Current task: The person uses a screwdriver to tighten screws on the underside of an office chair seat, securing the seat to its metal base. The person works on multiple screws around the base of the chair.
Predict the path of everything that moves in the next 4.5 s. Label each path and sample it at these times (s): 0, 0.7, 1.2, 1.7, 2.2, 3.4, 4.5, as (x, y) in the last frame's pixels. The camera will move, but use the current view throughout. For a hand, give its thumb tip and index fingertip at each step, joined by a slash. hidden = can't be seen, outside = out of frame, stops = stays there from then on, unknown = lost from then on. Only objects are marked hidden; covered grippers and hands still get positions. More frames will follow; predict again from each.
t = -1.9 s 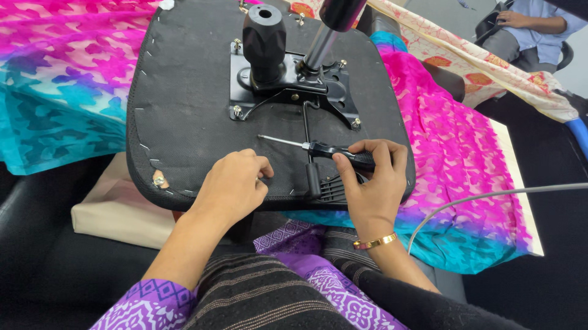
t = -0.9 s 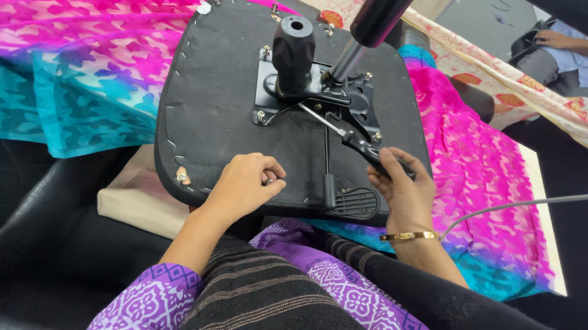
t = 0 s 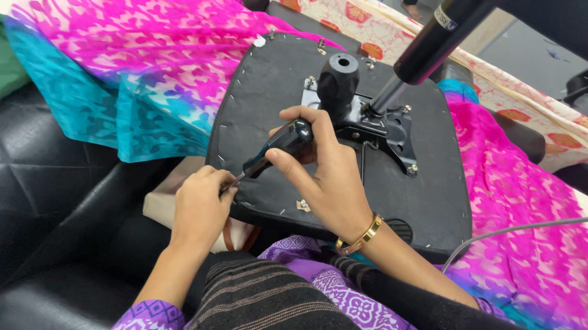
black-handled screwdriver: (266, 158) (224, 134) (208, 126) (220, 128) (221, 131) (221, 133) (232, 139)
left hand: (234, 188)/(233, 182) (237, 186)/(226, 188) (236, 185)/(224, 186) (238, 176)/(230, 175) (239, 178)/(232, 179) (239, 179)/(228, 182) (234, 191)/(236, 178)
right hand: (270, 153)/(286, 113) (205, 135)/(212, 94) (186, 130)/(195, 90) (202, 104)/(211, 71) (210, 109)/(214, 75) (210, 113)/(220, 73) (234, 120)/(236, 100)

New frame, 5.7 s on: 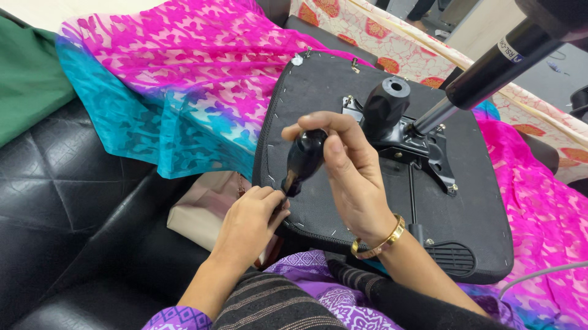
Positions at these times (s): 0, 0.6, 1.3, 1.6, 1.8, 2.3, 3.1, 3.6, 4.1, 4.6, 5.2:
black-handled screwdriver: (300, 167) (299, 169) (293, 170) (297, 169) (299, 167) (303, 168) (306, 167) (305, 171) (307, 162) (301, 159) (305, 156)
left hand: (288, 212)/(283, 206) (288, 212)/(281, 206) (286, 214)/(282, 205) (285, 214)/(281, 207) (284, 214)/(281, 207) (283, 212)/(281, 206) (284, 213)/(280, 206) (285, 214)/(284, 206) (297, 180)/(291, 132) (310, 181)/(303, 134) (314, 176)/(307, 134)
right hand: (329, 145)/(304, 130) (326, 143)/(304, 137) (307, 155)/(295, 139) (330, 143)/(307, 135) (310, 149)/(307, 132) (306, 149)/(311, 126) (326, 148)/(314, 129) (321, 144)/(308, 134) (333, 143)/(312, 129) (333, 138)/(306, 117) (328, 140)/(310, 108)

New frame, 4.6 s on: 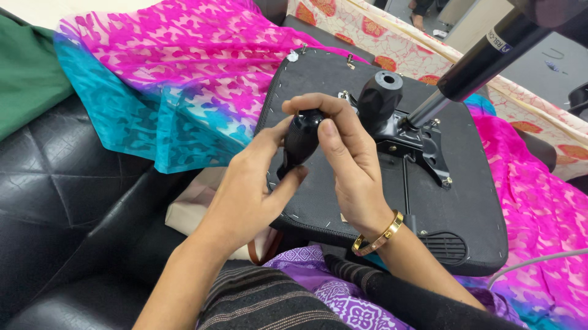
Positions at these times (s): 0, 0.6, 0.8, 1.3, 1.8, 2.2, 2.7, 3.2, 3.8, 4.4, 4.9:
black-handled screwdriver: (296, 148) (299, 146) (302, 151) (297, 150) (296, 149) (309, 147) (299, 150) (308, 147) (306, 150) (301, 150) (299, 151)
left hand: (305, 170)/(298, 124) (309, 166)/(302, 125) (308, 175)/(289, 154) (302, 176)/(284, 157) (307, 173)/(286, 148) (315, 175)/(297, 147) (286, 179)/(292, 142) (302, 176)/(304, 147) (292, 175)/(298, 152) (304, 180)/(289, 158) (298, 183)/(288, 159)
right hand: (325, 126)/(300, 107) (321, 128)/(304, 98) (300, 141)/(300, 100) (299, 141)/(296, 102) (299, 143)/(297, 104) (313, 139)/(310, 103) (319, 137)/(304, 105) (335, 129)/(315, 97) (318, 143)/(319, 92) (314, 139)/(313, 94) (298, 152)/(309, 98)

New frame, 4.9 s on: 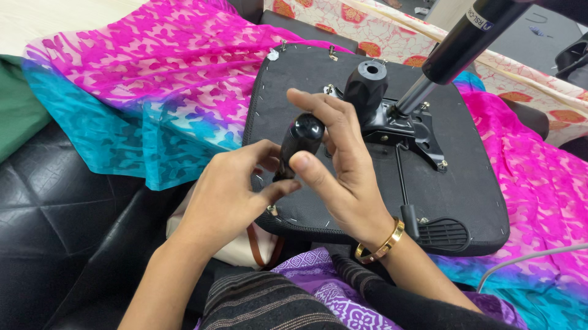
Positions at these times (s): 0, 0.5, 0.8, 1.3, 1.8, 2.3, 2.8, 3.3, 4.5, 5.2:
black-handled screwdriver: (293, 154) (300, 156) (297, 149) (292, 152) (295, 148) (293, 149) (301, 147) (296, 152) (298, 147) (300, 145)
left hand: (296, 185)/(283, 162) (303, 190)/(281, 159) (300, 182)/(296, 150) (294, 189)/(288, 161) (288, 186)/(287, 152) (295, 187)/(288, 157) (269, 179)/(283, 145) (302, 181)/(293, 151) (310, 170)/(292, 146) (305, 173)/(289, 145)
right hand: (292, 156)/(298, 100) (300, 155)/(306, 99) (314, 145)/(307, 100) (307, 144)/(300, 104) (315, 144)/(309, 101) (307, 147)/(304, 94) (322, 138)/(335, 79) (303, 151)/(306, 108) (306, 137)/(311, 119) (308, 130)/(323, 111)

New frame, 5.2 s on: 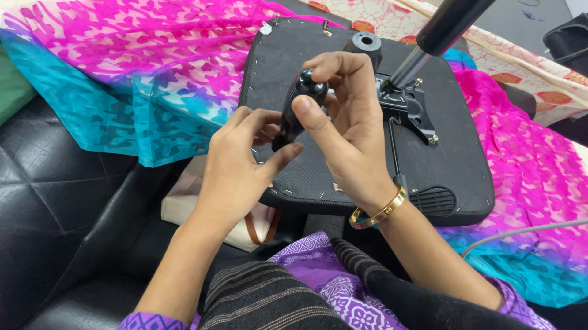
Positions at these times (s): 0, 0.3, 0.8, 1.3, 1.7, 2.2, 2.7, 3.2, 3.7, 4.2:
silver screw: hidden hidden hidden hidden (259, 175) (273, 180) (273, 179) (270, 181) (272, 178) hidden
left hand: (299, 150)/(282, 122) (301, 156)/(284, 132) (297, 151)/(282, 126) (293, 156)/(285, 124) (303, 170)/(282, 129) (280, 190)/(273, 180) stops
right hand: (302, 102)/(318, 81) (311, 109)/(310, 74) (315, 106)/(313, 75) (305, 116)/(311, 62) (307, 112)/(315, 68) (292, 113)/(312, 70) (285, 126)/(301, 81) (283, 127)/(303, 79) (281, 130)/(302, 75) (301, 128)/(309, 81)

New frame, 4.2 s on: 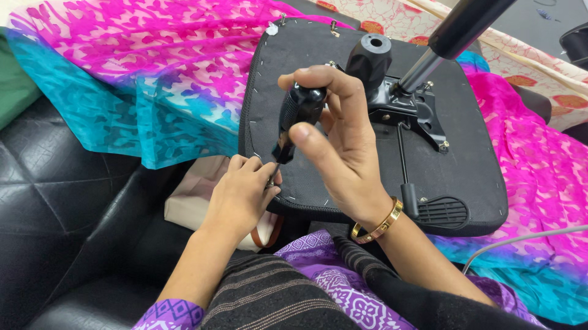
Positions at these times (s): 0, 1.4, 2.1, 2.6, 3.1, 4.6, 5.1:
black-handled screwdriver: (291, 131) (439, 147) (438, 159) (430, 173) (430, 173) (431, 181) (429, 180)
left hand: (277, 192)/(274, 182) (275, 181)/(263, 174) (229, 142)/(268, 155) (239, 120)/(264, 136) (286, 125)/(257, 126) (405, 198)/(394, 185) (411, 199)/(397, 184)
right hand: (300, 132)/(309, 84) (486, 138)/(505, 140) (483, 171)/(486, 179) (476, 176)/(488, 182) (473, 176)/(483, 180) (474, 182)/(473, 181) (472, 181)/(472, 181)

